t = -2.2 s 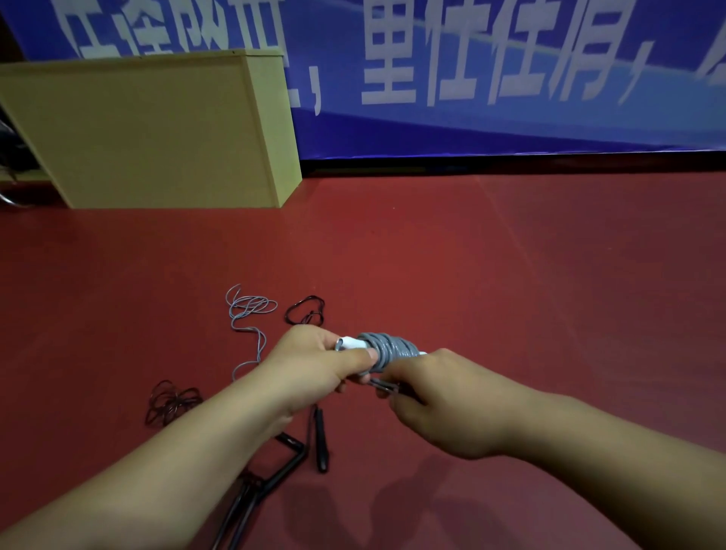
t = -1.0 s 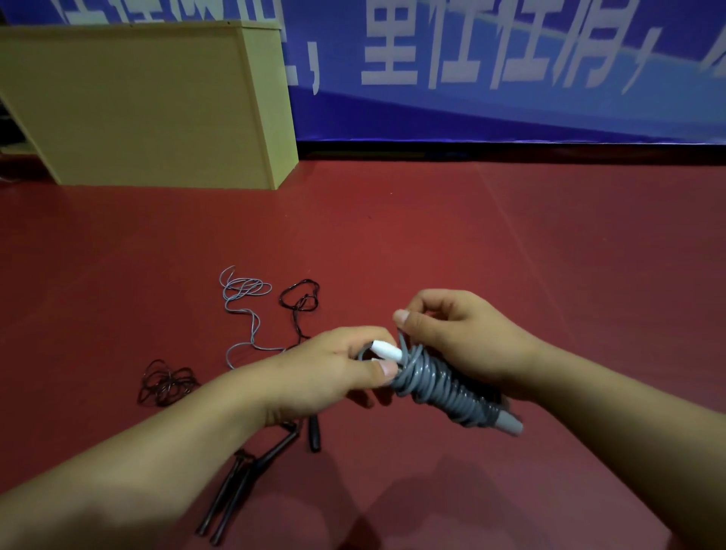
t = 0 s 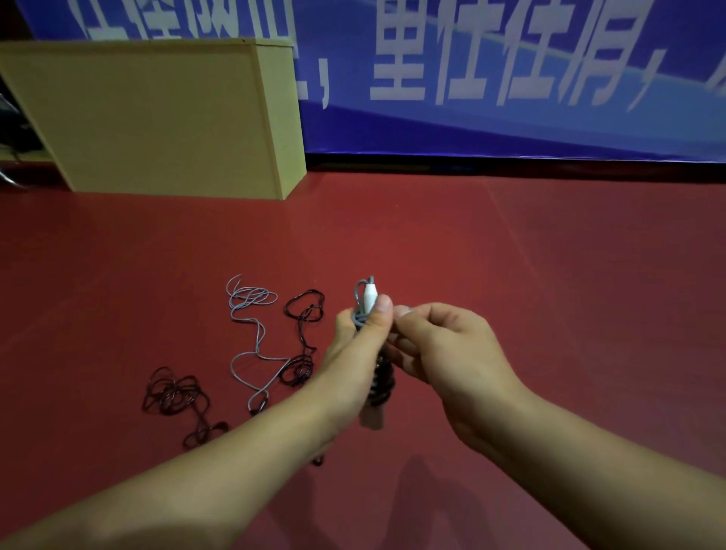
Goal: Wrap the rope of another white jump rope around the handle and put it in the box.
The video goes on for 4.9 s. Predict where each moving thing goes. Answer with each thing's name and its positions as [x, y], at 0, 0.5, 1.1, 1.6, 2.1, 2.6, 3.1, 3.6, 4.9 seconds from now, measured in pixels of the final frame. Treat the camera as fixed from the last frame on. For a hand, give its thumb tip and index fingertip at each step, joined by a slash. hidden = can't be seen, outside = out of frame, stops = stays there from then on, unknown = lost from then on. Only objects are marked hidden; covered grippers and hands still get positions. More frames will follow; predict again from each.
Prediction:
white-handled jump rope with gray cord: [379, 369] [363, 368] [369, 377] [361, 379] [376, 389] [377, 386] [381, 361] [374, 382] [375, 388]
left hand: [366, 296]/[368, 331] [384, 274]/[407, 343] [413, 343]/[411, 342] [387, 296]/[407, 342] [392, 315]/[408, 336] [403, 305]/[413, 337] [396, 301]/[399, 330] [399, 308]/[411, 335] [422, 321]/[404, 345]
right hand: [387, 307]/[389, 339] [406, 304]/[394, 320] [411, 296]/[411, 326] [394, 314]/[401, 343] [402, 299]/[408, 309] [405, 305]/[410, 316] [393, 302]/[407, 343] [401, 301]/[413, 326] [401, 306]/[417, 315]

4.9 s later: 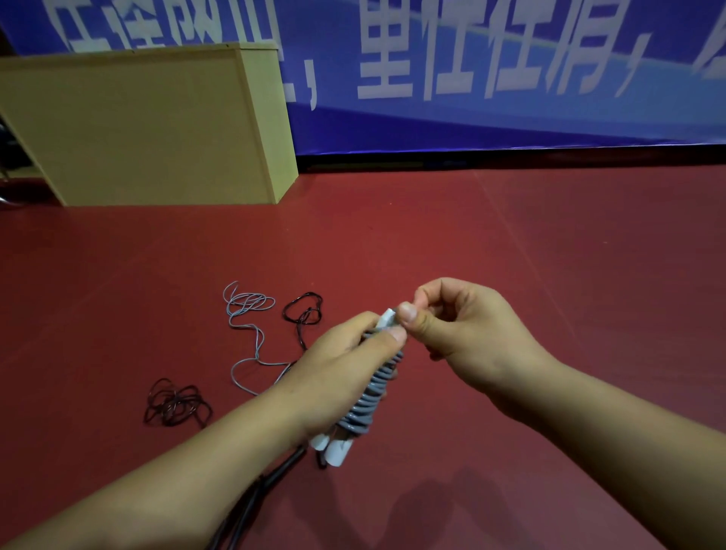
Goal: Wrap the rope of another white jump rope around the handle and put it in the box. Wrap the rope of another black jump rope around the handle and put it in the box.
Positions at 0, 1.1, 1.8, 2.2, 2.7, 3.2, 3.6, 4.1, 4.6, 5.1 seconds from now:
white-handled jump rope with gray cord: [370, 391] [326, 340] [152, 411] outside outside outside outside outside hidden hidden
black jump rope with thick black handles: [303, 312] [303, 312] [303, 312] [303, 312] [303, 312] [303, 312] [303, 312] [303, 312] [303, 312] [294, 370]
left hand: [415, 321]/[399, 345] [368, 329]/[312, 350] [198, 388]/[148, 438] [92, 525]/outside outside outside outside [281, 388]/[276, 413] [321, 418]/[296, 414] [303, 454]/[293, 438]
right hand: [394, 306]/[410, 314] [348, 311]/[353, 329] [220, 355]/[210, 368] [116, 526]/[107, 532] outside outside outside [314, 398]/[324, 412] [347, 404]/[359, 421] [322, 440]/[327, 452]

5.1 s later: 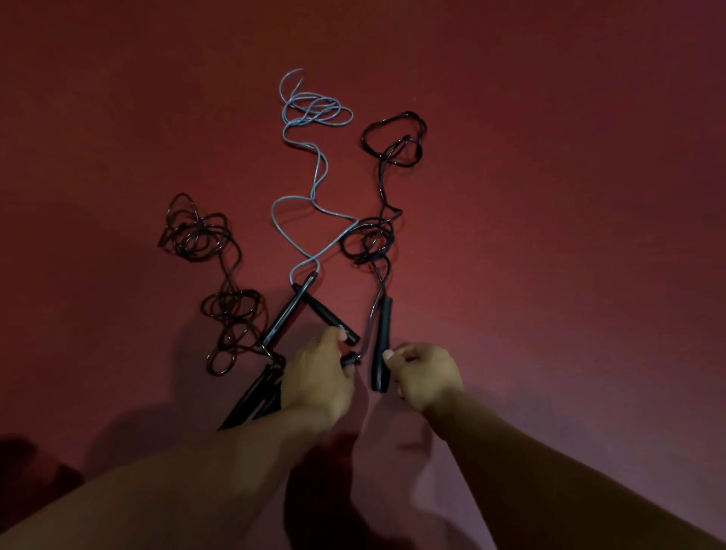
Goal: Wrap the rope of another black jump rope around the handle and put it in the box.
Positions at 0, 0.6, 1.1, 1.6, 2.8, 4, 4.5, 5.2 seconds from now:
black jump rope with thick black handles: [382, 329] [382, 350] [421, 375] outside hidden hidden hidden hidden
left hand: [353, 363]/[344, 335] [366, 332]/[373, 346] [470, 303]/[453, 351] unknown
right hand: [384, 352]/[389, 372] [387, 374]/[384, 388] [433, 392]/[427, 406] unknown

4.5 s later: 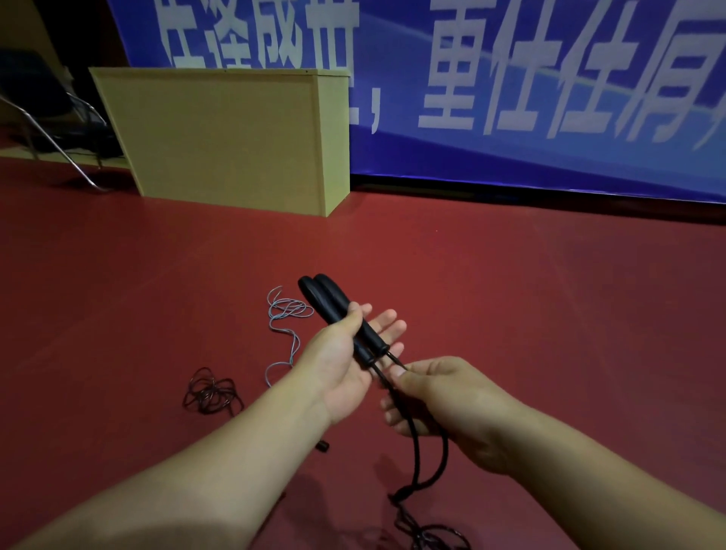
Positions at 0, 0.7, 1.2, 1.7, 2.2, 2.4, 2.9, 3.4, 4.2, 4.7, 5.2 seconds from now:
black jump rope with thick black handles: [361, 335] [276, 286] [378, 368] [410, 381] [394, 358] [378, 359] [384, 362] [358, 328] [349, 344] [384, 375] [411, 428]
left hand: [361, 304]/[377, 306] [295, 292]/[297, 301] [380, 399]/[392, 400] [424, 411]/[416, 418] [395, 382]/[398, 396] [384, 384]/[383, 395] [393, 386]/[394, 393] [377, 353]/[383, 342] [358, 367]/[365, 365] [398, 384]/[395, 417] [428, 472]/[402, 474]
right hand: [385, 364]/[375, 393] [442, 390]/[459, 398] [443, 342]/[448, 358] [423, 320]/[431, 355] [475, 328]/[482, 338] [521, 364]/[529, 375] [523, 339]/[518, 350] [492, 363]/[476, 370] [483, 320]/[478, 336] [474, 325]/[471, 339] [452, 336]/[447, 347]

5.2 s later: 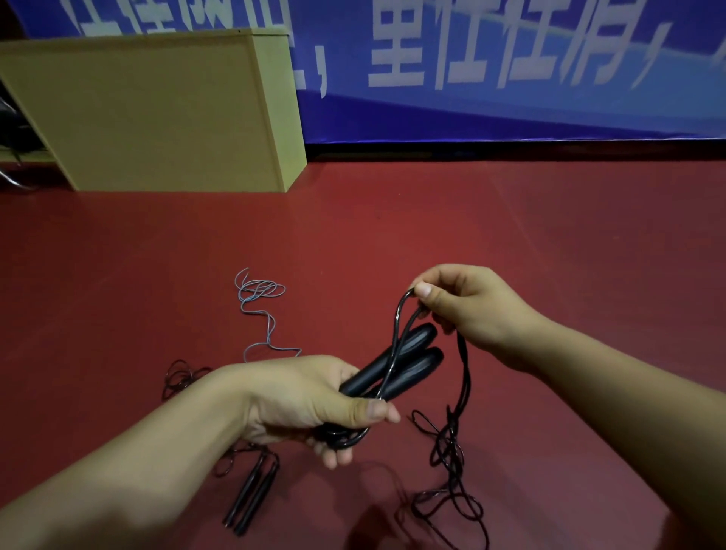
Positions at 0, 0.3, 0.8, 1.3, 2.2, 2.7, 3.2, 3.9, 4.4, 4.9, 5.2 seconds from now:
black jump rope with thick black handles: [383, 378] [394, 362] [320, 293] [287, 296] [376, 383] [427, 397] [328, 305] [324, 325] [306, 321] [357, 365] [393, 373]
left hand: [400, 411]/[381, 421] [404, 402]/[394, 399] [340, 304]/[332, 321] [300, 311]/[295, 317] [373, 408]/[349, 394] [421, 432]/[394, 416] [338, 325]/[334, 325] [330, 343]/[322, 345] [322, 329]/[322, 341] [356, 390]/[345, 388] [385, 402]/[381, 398]
right hand: [415, 287]/[411, 298] [408, 312]/[410, 308] [376, 339]/[358, 334] [399, 330]/[397, 349] [399, 300]/[398, 311] [414, 338]/[435, 316] [379, 358]/[375, 357] [389, 328]/[389, 336] [402, 316]/[411, 330] [381, 333]/[375, 345] [401, 309]/[395, 316]

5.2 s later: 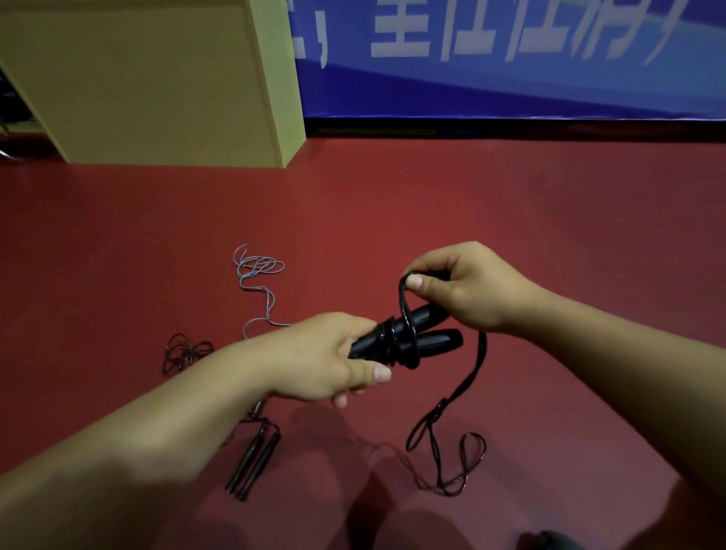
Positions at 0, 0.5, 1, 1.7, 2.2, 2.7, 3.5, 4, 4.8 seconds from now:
black jump rope with thick black handles: [397, 341] [416, 352] [413, 361] [389, 284] [321, 281] [312, 288] [369, 326] [418, 373] [351, 274]
left hand: [390, 370]/[385, 366] [432, 369]/[403, 389] [435, 384]/[387, 395] [410, 304]/[404, 321] [330, 304]/[330, 315] [321, 308]/[320, 320] [357, 349]/[337, 348] [400, 401]/[392, 400] [355, 305]/[352, 312]
right hand: [407, 278]/[400, 285] [395, 291]/[389, 294] [397, 297]/[395, 303] [401, 290]/[416, 314] [402, 312]/[397, 317] [420, 305]/[415, 315] [386, 310]/[400, 307] [402, 314]/[419, 301] [394, 281]/[398, 314]

